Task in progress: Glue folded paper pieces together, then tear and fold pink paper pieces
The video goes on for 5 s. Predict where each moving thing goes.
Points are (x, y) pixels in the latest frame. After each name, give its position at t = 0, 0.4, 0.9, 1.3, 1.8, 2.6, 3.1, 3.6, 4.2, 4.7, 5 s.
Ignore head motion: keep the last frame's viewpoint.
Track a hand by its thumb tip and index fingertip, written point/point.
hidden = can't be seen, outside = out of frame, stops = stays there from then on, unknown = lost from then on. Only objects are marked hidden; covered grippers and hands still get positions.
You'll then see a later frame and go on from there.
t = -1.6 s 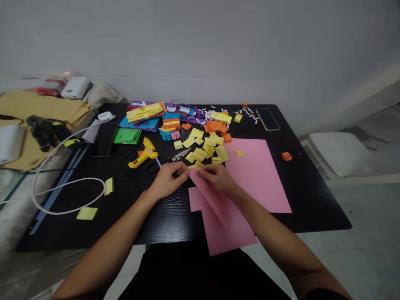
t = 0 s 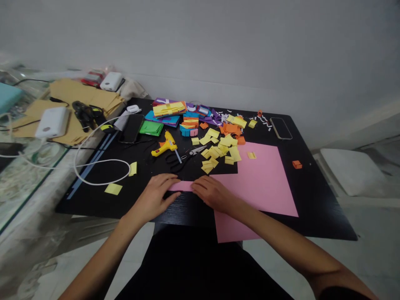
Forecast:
left hand: (177, 191)/(179, 181) (183, 190)/(186, 179) (179, 182)/(184, 182) (178, 182)/(181, 182) (178, 186)/(186, 183) (187, 199)/(191, 185) (190, 202)/(196, 186) (172, 203)/(177, 190) (171, 196)/(173, 188) stops
right hand: (196, 190)/(190, 190) (196, 179)/(190, 179) (193, 179)/(190, 180) (193, 178)/(191, 181) (194, 180)/(190, 182) (216, 193)/(207, 186) (205, 192)/(196, 187) (201, 195)/(196, 190) (187, 187)/(190, 189) (188, 185)/(189, 188) (211, 184)/(212, 190)

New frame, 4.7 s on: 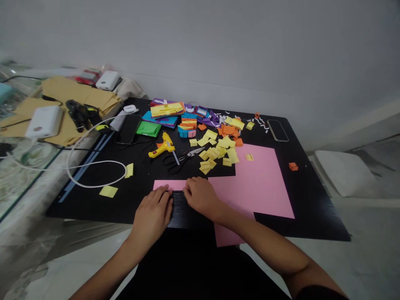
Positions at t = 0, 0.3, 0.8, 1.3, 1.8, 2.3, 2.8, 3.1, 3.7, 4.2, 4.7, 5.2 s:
folded pink paper strip: (181, 185) (183, 185) (194, 185) (183, 185) (179, 185) (179, 185) (184, 185) (184, 188) (188, 182) (212, 157) (219, 171) (226, 179)
left hand: (170, 199)/(172, 193) (171, 199)/(172, 193) (192, 187)/(191, 191) (169, 188)/(165, 192) (154, 185)/(152, 189) (168, 187)/(169, 186) (168, 187)/(169, 182) (168, 186)/(168, 183) (178, 183)/(172, 186) (208, 160)/(202, 164) (187, 138)/(192, 150) (225, 152)/(225, 153)
right hand: (186, 187)/(187, 190) (209, 185)/(210, 192) (202, 186)/(202, 189) (202, 187)/(202, 190) (196, 186)/(194, 191) (185, 186)/(186, 190) (213, 188)/(214, 193) (215, 179)/(217, 182) (215, 162)/(213, 163) (226, 156)/(228, 144) (225, 158)/(222, 149) (215, 165)/(213, 162)

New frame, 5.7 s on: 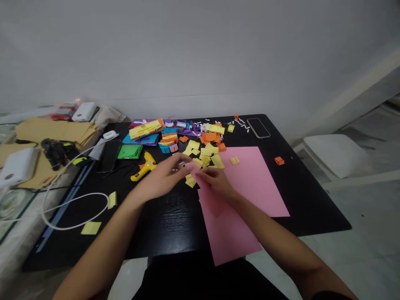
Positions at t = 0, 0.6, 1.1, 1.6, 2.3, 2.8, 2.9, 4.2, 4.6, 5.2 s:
folded pink paper strip: (205, 185) (210, 176) (195, 193) (198, 197) (189, 198) (185, 200) (181, 199) (179, 200) (179, 201) (183, 198)
left hand: (193, 166)/(192, 165) (182, 164)/(184, 166) (193, 172)/(190, 177) (193, 171)/(193, 178) (194, 173)/(193, 180) (196, 175)/(194, 181) (196, 175)/(194, 180) (198, 178)/(197, 184) (197, 177)/(198, 183) (200, 182)/(198, 179)
right hand: (197, 173)/(196, 175) (212, 159)/(208, 161) (196, 177)/(198, 173) (197, 174)/(199, 176) (196, 177)/(199, 177) (194, 179)/(199, 180) (194, 179)/(199, 181) (197, 175)/(200, 179) (198, 173)/(200, 178) (199, 171)/(201, 176)

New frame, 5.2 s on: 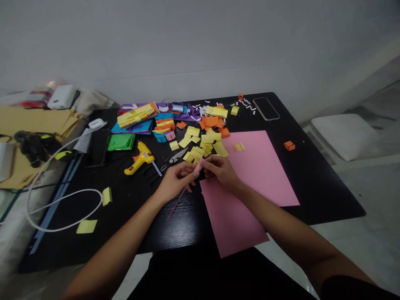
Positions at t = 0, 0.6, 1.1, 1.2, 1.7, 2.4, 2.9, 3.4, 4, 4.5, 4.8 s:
folded pink paper strip: (183, 192) (179, 193) (180, 197) (178, 196) (177, 197) (176, 198) (176, 198) (174, 199) (172, 201) stops
right hand: (200, 161)/(202, 167) (199, 164)/(200, 166) (197, 168)/(201, 164) (197, 168)/(200, 164) (197, 169)/(199, 165) (197, 170)/(197, 166) (196, 172)/(195, 165) (195, 173)/(196, 168) stops

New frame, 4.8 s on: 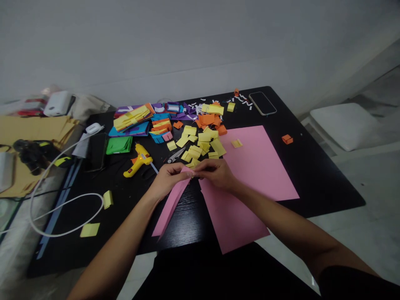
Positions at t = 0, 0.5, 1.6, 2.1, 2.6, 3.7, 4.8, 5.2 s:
folded pink paper strip: (171, 203) (172, 202) (177, 202) (192, 152) (185, 160) (205, 188) (209, 201) (211, 202)
left hand: (194, 174)/(193, 175) (195, 172)/(192, 175) (199, 174)/(194, 178) (177, 163)/(174, 161) (170, 158)/(164, 154) (193, 172)/(188, 170) (199, 174)/(193, 184) (193, 175)/(194, 170)
right hand: (193, 175)/(194, 171) (193, 172)/(195, 173) (194, 168)/(197, 171) (216, 141)/(217, 146) (208, 165)/(196, 163) (189, 179)/(184, 185) (194, 170)/(195, 173) (195, 170)/(196, 174)

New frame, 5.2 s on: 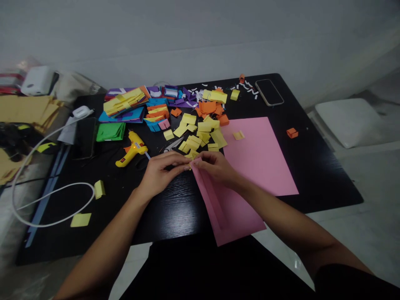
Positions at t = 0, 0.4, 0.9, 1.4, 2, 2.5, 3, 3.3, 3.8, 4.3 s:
folded pink paper strip: (209, 196) (211, 196) (211, 196) (210, 197) (208, 192) (185, 178) (165, 192) (168, 193) (173, 192) (174, 191)
left hand: (190, 167)/(192, 162) (190, 168)/(193, 166) (190, 167)/(192, 166) (189, 163)/(188, 166) (186, 160)/(184, 166) (155, 164)/(154, 173) (137, 198)/(137, 207) (152, 199)/(154, 194) (166, 203)/(173, 198) (165, 203)/(173, 197)
right hand: (192, 162)/(194, 166) (191, 165)/(194, 169) (191, 165)/(194, 168) (191, 164)/(195, 167) (188, 166)/(187, 170) (187, 185)/(194, 189) (185, 191)/(180, 192) (184, 195)/(180, 199) (185, 195)/(184, 199) (186, 195)/(184, 199)

